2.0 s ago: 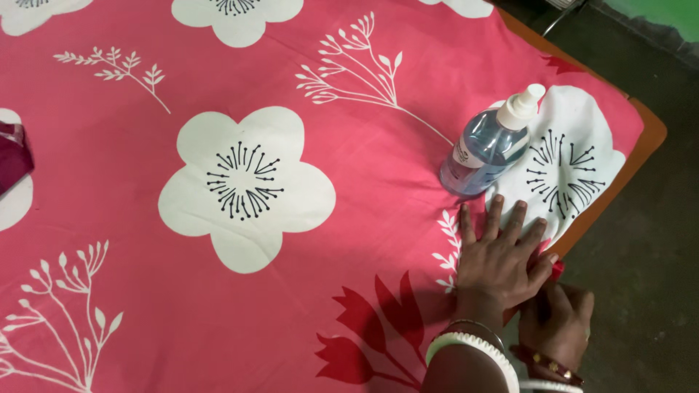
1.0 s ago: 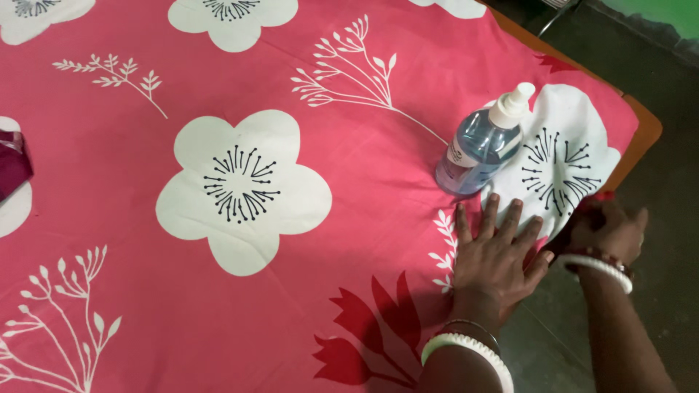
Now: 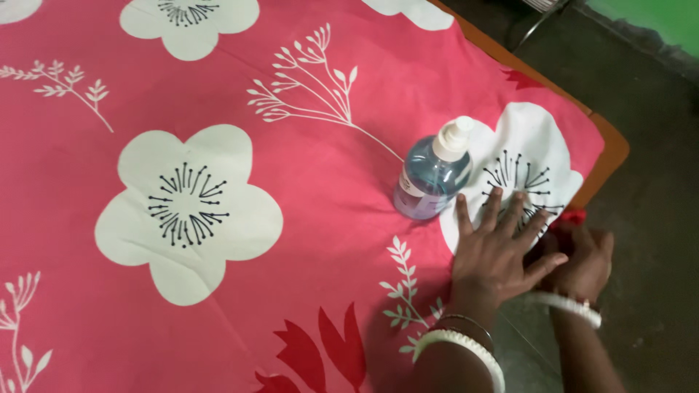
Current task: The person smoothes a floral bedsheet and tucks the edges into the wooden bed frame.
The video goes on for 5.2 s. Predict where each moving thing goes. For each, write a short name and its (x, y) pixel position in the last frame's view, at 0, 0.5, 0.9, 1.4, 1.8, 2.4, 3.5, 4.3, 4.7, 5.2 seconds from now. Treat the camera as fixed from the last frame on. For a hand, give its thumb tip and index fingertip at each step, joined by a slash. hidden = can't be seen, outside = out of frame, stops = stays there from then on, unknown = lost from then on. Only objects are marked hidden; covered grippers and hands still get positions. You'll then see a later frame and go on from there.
small red cloth: (569, 219) (628, 157) (594, 193) (595, 154) (536, 251) (498, 266) (388, 326) (351, 346) (417, 268) (418, 263)
left hand: (563, 259)/(543, 206) (564, 255)/(544, 203) (567, 259)/(545, 204) (560, 244)/(531, 187) (539, 284)/(522, 238) (455, 374)/(439, 313) outside/(331, 362) (319, 386)/(319, 345) (310, 390)/(314, 339) (313, 391)/(315, 338)
right hand: (556, 238)/(563, 231) (619, 167)/(639, 151) (586, 215)/(594, 208) (584, 169)/(599, 169) (518, 268)/(520, 258) (482, 285)/(491, 274) (366, 344)/(378, 329) (343, 375)/(345, 360) (406, 281)/(408, 279) (411, 280)/(415, 273)

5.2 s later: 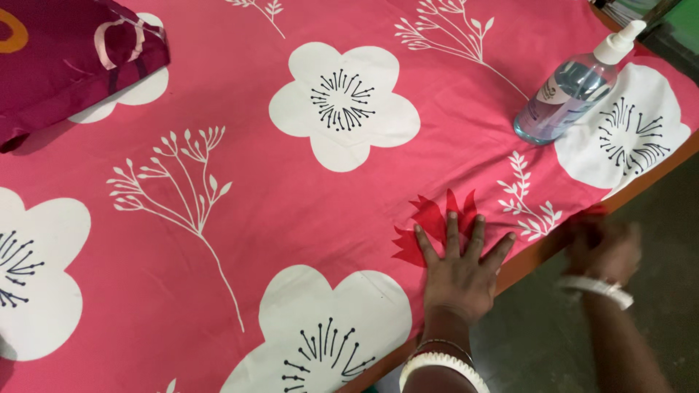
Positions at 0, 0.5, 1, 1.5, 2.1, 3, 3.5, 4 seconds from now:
small red cloth: (591, 216) (524, 267) (557, 250) (598, 213) (600, 212) (604, 200) (530, 283) (438, 389)
left hand: (494, 277)/(509, 236) (497, 278)/(513, 234) (493, 277)/(510, 235) (492, 277)/(507, 236) (491, 277)/(506, 236) (503, 266)/(519, 223) (514, 307)/(509, 267) outside/(424, 391)
right hand: (578, 230)/(582, 226) (508, 286)/(520, 276) (535, 271)/(544, 262) (582, 228)/(586, 221) (581, 224)/(581, 219) (592, 213)/(591, 206) (513, 294)/(516, 286) outside

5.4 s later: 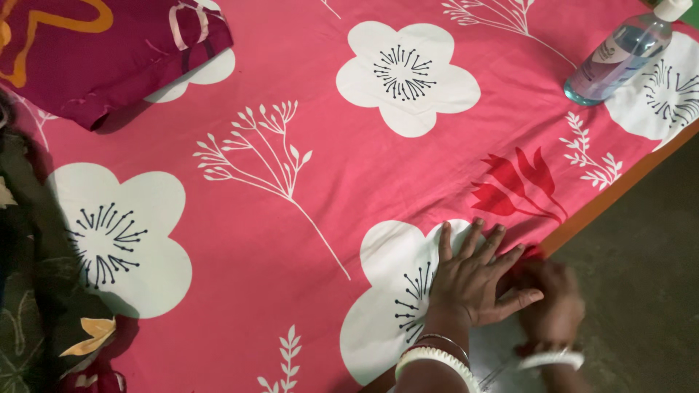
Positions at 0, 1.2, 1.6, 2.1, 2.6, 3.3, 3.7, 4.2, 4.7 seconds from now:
small red cloth: (530, 257) (518, 265) (590, 200) (556, 235) (527, 263) (531, 265) (581, 223) (569, 240) (519, 275)
right hand: (524, 285)/(527, 266) (504, 291)/(511, 281) (586, 209)/(582, 201) (547, 253)/(547, 247) (504, 285)/(517, 277) (514, 292)/(520, 269) (573, 227)/(575, 219) (570, 241)/(568, 235) (520, 291)/(520, 276)

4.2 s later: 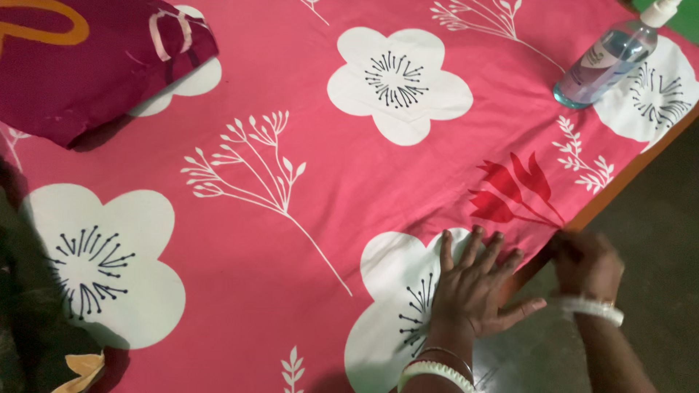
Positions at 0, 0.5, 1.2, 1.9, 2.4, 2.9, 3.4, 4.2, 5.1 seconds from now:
small red cloth: (562, 240) (516, 279) (499, 319) (523, 308) (495, 363) (527, 310) (554, 281) (541, 291) (500, 330)
left hand: (543, 309)/(517, 249) (546, 312)/(515, 250) (508, 350)/(484, 298) (514, 358)/(490, 302) (519, 364)/(493, 306) (521, 366)/(492, 308) (521, 365)/(491, 306) (518, 364)/(491, 308) (516, 359)/(487, 303)
right hand: (563, 242)/(561, 235) (517, 295)/(517, 280) (498, 337)/(493, 325) (527, 317)/(528, 310) (490, 365)/(496, 349) (524, 316)/(531, 306) (547, 282)/(551, 275) (535, 289)/(541, 283) (494, 340)/(493, 327)

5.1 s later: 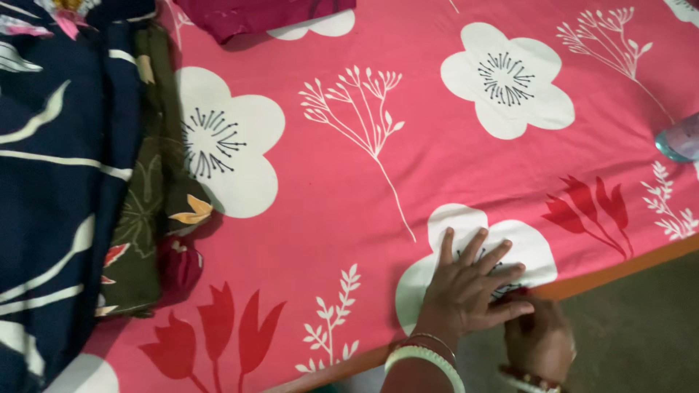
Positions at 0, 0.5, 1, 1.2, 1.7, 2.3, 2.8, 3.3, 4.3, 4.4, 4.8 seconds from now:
small red cloth: (522, 300) (545, 295) (511, 345) (490, 371) outside outside hidden hidden (350, 380) (362, 363) (320, 390)
left hand: (530, 315)/(519, 267) (535, 320)/(526, 274) (513, 326)/(478, 279) (445, 345)/(398, 306) (442, 370)/(385, 318) outside/(396, 332) (448, 369)/(390, 311) (364, 363)/(332, 333) outside outside outside
right hand: (512, 307)/(516, 296) (542, 304)/(548, 293) (506, 347)/(503, 332) (492, 384)/(485, 368) outside outside/(468, 391) outside (404, 387)/(383, 389) (364, 382)/(340, 375) (387, 369)/(364, 364) outside

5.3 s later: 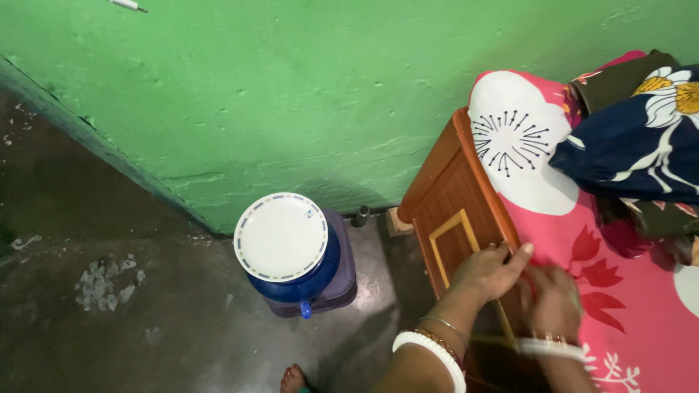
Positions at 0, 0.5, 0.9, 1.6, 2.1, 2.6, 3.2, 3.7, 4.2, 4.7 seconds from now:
small red cloth: (526, 284) (538, 285) (508, 238) (494, 221) (517, 190) (542, 246) (521, 242) (495, 171) (504, 207) (516, 218)
left hand: (530, 244)/(506, 240) (523, 232)/(503, 233) (503, 215)/(495, 219) (478, 219)/(480, 210) (512, 194)/(513, 188) (508, 198)/(511, 207) (494, 191)/(497, 201) (479, 188)/(483, 193) (483, 183)/(491, 188) (483, 161)/(487, 174)
right hand: (525, 285)/(529, 269) (527, 299)/(534, 283) (501, 240)/(502, 229) (561, 195)/(533, 175) (531, 201)/(523, 177) (529, 257)/(521, 239) (526, 256)/(530, 226) (499, 175)/(495, 164) (520, 210)/(518, 210) (520, 221)/(514, 207)

